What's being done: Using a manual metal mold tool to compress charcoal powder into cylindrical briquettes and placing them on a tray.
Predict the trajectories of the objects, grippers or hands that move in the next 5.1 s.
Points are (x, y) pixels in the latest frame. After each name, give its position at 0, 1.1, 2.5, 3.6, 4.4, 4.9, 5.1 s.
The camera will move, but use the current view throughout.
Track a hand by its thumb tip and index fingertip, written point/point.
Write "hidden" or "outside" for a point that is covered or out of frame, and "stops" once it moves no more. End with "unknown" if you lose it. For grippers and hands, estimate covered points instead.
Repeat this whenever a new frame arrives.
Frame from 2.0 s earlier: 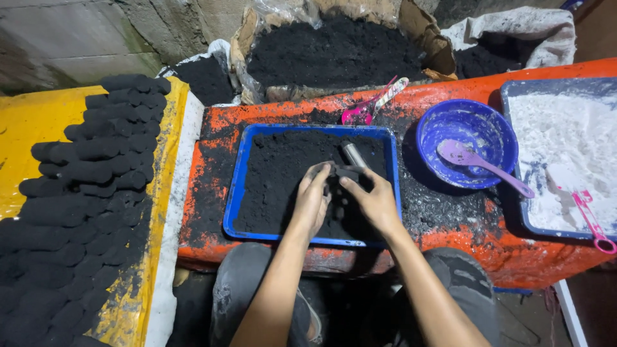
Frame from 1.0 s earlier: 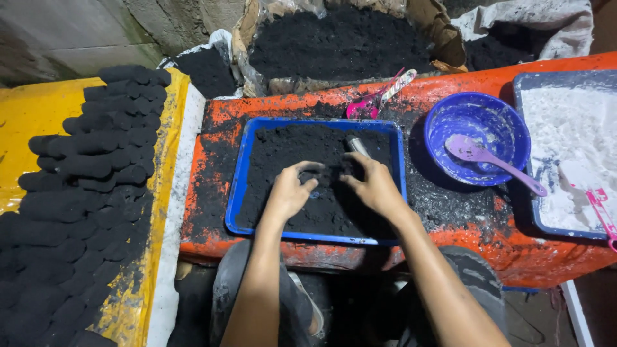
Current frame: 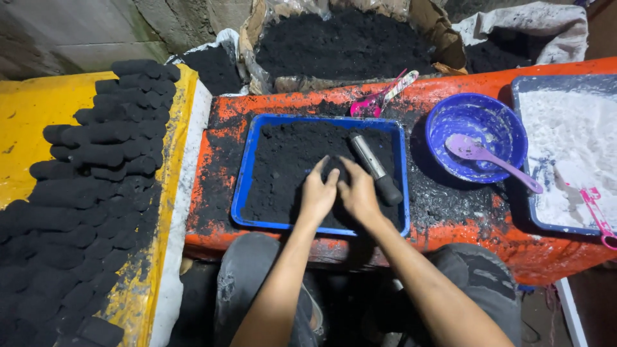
black charcoal powder mixture: (333, 173) (319, 178) (322, 177) (308, 179) (328, 173) stops
left hand: (336, 167)/(328, 156) (302, 164)/(292, 171) (309, 168)/(307, 162) (303, 156)/(302, 172) (339, 216)/(325, 172) (321, 182)/(319, 169) (322, 171)/(317, 162)
right hand: (339, 183)/(337, 157) (347, 164)/(344, 148) (336, 168)/(338, 156) (312, 212)/(310, 168) (339, 158)/(340, 145) (346, 165)/(344, 151) (337, 163)/(335, 142)

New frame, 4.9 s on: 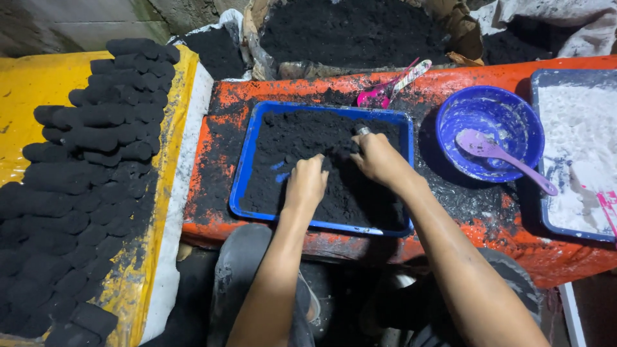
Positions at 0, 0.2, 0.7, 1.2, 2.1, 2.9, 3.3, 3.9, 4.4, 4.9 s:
black charcoal powder mixture: (333, 164) (334, 162) (334, 163) (330, 166) (331, 162) (335, 166) (313, 167) (321, 166) (329, 165) (336, 166)
left hand: (324, 175)/(322, 160) (325, 163)/(320, 154) (327, 155)/(324, 164) (329, 159)/(305, 143) (317, 140)/(322, 151) (332, 181)/(336, 159) (304, 143)/(296, 148) (305, 147)/(295, 148) (319, 160)/(313, 161) (358, 199)/(334, 148)
right hand: (351, 158)/(349, 143) (342, 155)/(341, 133) (350, 139)/(353, 132) (339, 190)/(332, 143) (349, 149)/(346, 130) (348, 149)/(353, 154) (324, 219)/(318, 154) (332, 140)/(334, 152) (345, 139)/(349, 152) (345, 144)/(350, 132)

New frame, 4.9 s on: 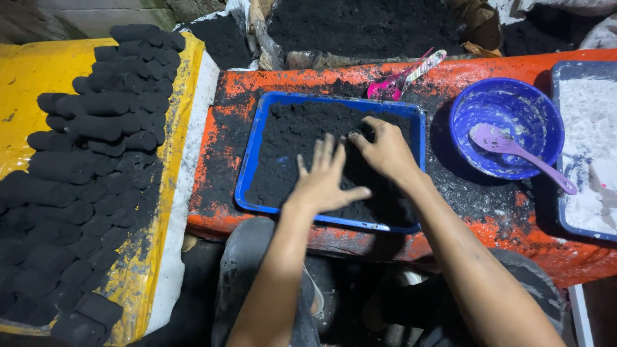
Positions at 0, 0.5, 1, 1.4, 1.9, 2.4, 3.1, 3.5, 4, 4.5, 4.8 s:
black charcoal powder mixture: (345, 159) (335, 159) (327, 158) (334, 161) (329, 161) (350, 152) (335, 160) (317, 158) (326, 152) (341, 153) (343, 149)
left hand: (368, 193)/(344, 140) (322, 155)/(321, 147) (315, 141)/(313, 141) (328, 144)/(321, 160) (333, 183)/(293, 155) (362, 175)/(364, 144) (309, 142)/(306, 136) (313, 140)/(306, 132) (317, 135)/(313, 132) (343, 167)/(336, 124) (331, 157)/(339, 143)
right hand: (355, 136)/(361, 123) (357, 164)/(351, 133) (347, 181)/(338, 160) (350, 141)/(356, 135) (353, 178)/(350, 151) (361, 153)/(362, 128) (368, 155)/(366, 137) (324, 182)/(318, 148) (334, 141)/(334, 145) (351, 114)/(350, 126) (349, 126)/(352, 115)

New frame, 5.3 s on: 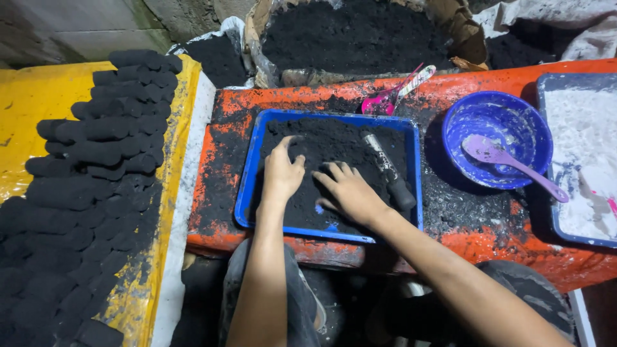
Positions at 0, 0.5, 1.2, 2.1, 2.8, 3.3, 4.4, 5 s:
cylindrical metal mold tool: (388, 169) (388, 169) (388, 169) (388, 169) (388, 169) (388, 169) (388, 169) (375, 155)
black charcoal powder mixture: (313, 169) (325, 173) (335, 173) (325, 178) (325, 179) (329, 177) (334, 199) (330, 174)
left hand: (303, 150)/(298, 138) (310, 164)/(307, 153) (332, 169)/(323, 165) (318, 155)/(292, 120) (303, 198)/(298, 171) (320, 171)/(312, 168) (364, 247)/(356, 208) (365, 222)/(343, 157)
right hand: (320, 205)/(315, 174) (336, 151)/(340, 158) (344, 152)/(346, 144) (327, 180)/(323, 166) (354, 190)/(340, 153) (340, 183)/(331, 162) (407, 236)/(414, 201) (375, 197)/(380, 154)

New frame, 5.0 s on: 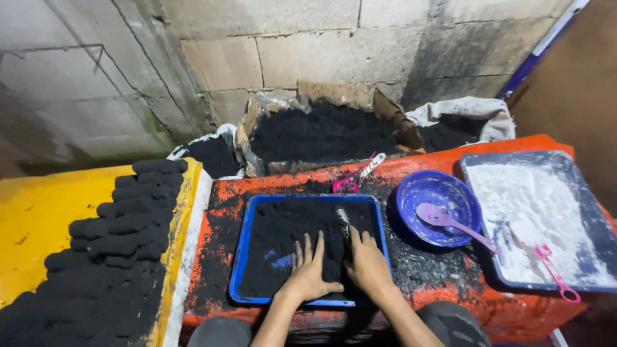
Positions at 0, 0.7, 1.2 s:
cylindrical metal mold tool: (345, 227) (332, 213) (338, 217)
left hand: (343, 285)/(320, 231) (315, 242)/(291, 221) (312, 240)/(307, 229)
right hand: (350, 263)/(349, 225) (345, 240)/(338, 212) (326, 258)/(320, 225)

